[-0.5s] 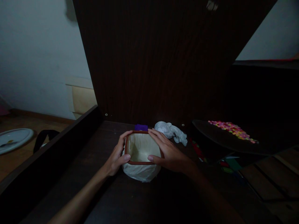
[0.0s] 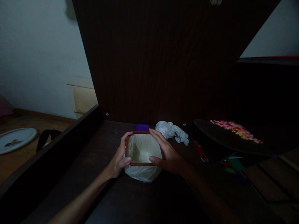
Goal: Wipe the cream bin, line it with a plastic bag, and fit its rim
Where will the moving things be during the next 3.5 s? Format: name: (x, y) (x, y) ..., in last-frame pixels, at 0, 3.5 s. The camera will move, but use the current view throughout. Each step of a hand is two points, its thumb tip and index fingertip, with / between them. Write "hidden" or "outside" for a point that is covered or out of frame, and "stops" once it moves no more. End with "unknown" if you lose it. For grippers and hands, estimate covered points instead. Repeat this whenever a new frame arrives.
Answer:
left hand: (129, 159)/(132, 133) (143, 182)/(133, 140)
right hand: (148, 160)/(148, 131) (148, 128)/(144, 134)

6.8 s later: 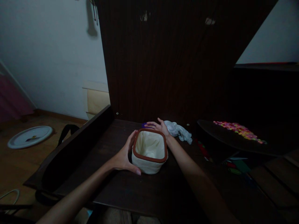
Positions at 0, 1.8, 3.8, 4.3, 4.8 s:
cream plastic bin: (150, 153) (150, 152) (136, 136) (129, 120) (129, 119)
brown square bin rim: (150, 146) (150, 145) (136, 127) (128, 111) (130, 112)
translucent white plastic liner bag: (150, 154) (150, 152) (136, 137) (129, 121) (129, 120)
left hand: (140, 176)/(136, 130) (141, 173)/(142, 135) (132, 152)/(135, 129) (128, 128)/(125, 112) (129, 127)/(128, 114)
right hand: (155, 119)/(149, 123) (151, 126)/(145, 129) (157, 125)/(151, 129) (158, 145)/(154, 147) (156, 146)/(153, 151)

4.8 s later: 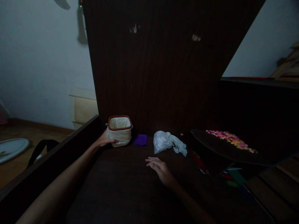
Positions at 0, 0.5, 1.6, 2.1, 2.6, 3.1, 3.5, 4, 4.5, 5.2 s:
left hand: (119, 141)/(119, 125) (117, 141)/(113, 125) (131, 168)/(135, 156) (133, 181)/(139, 163) stops
right hand: (149, 162)/(146, 168) (149, 164)/(146, 168) (150, 173)/(149, 159) (145, 179)/(143, 163) stops

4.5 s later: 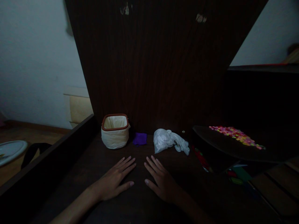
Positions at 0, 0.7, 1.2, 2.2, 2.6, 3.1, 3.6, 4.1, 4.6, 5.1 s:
cream plastic bin: (115, 132) (115, 132) (115, 132) (115, 132) (115, 132) (115, 132) (114, 132) (117, 133) (124, 164) (135, 180)
brown square bin rim: (115, 123) (115, 123) (115, 123) (115, 123) (115, 123) (115, 123) (114, 122) (117, 123) (123, 152) (132, 180)
translucent white plastic liner bag: (115, 133) (115, 133) (115, 133) (115, 133) (115, 133) (115, 133) (113, 134) (117, 135) (125, 163) (135, 178)

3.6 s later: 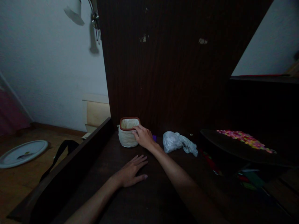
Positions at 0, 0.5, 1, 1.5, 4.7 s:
cream plastic bin: (129, 133) (133, 133) (144, 156) (152, 170) hidden
brown square bin rim: (130, 124) (133, 124) (144, 144) (153, 165) (195, 187)
translucent white plastic liner bag: (128, 134) (132, 135) (144, 156) (152, 169) hidden
left hand: (147, 179)/(149, 163) (134, 154)/(132, 145) unknown
right hand: (133, 132)/(132, 129) (137, 134)/(135, 133) (151, 160)/(148, 160) (164, 186)/(159, 185) (190, 198)/(181, 163)

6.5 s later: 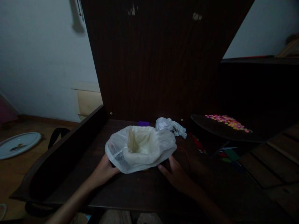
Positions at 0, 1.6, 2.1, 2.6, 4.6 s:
translucent white plastic liner bag: (141, 148) (143, 135) (140, 131) (140, 128) (139, 107)
right hand: (158, 166)/(161, 149) (159, 142)/(158, 125) (161, 128)/(156, 125) (145, 109)/(142, 113) (135, 105)/(135, 92)

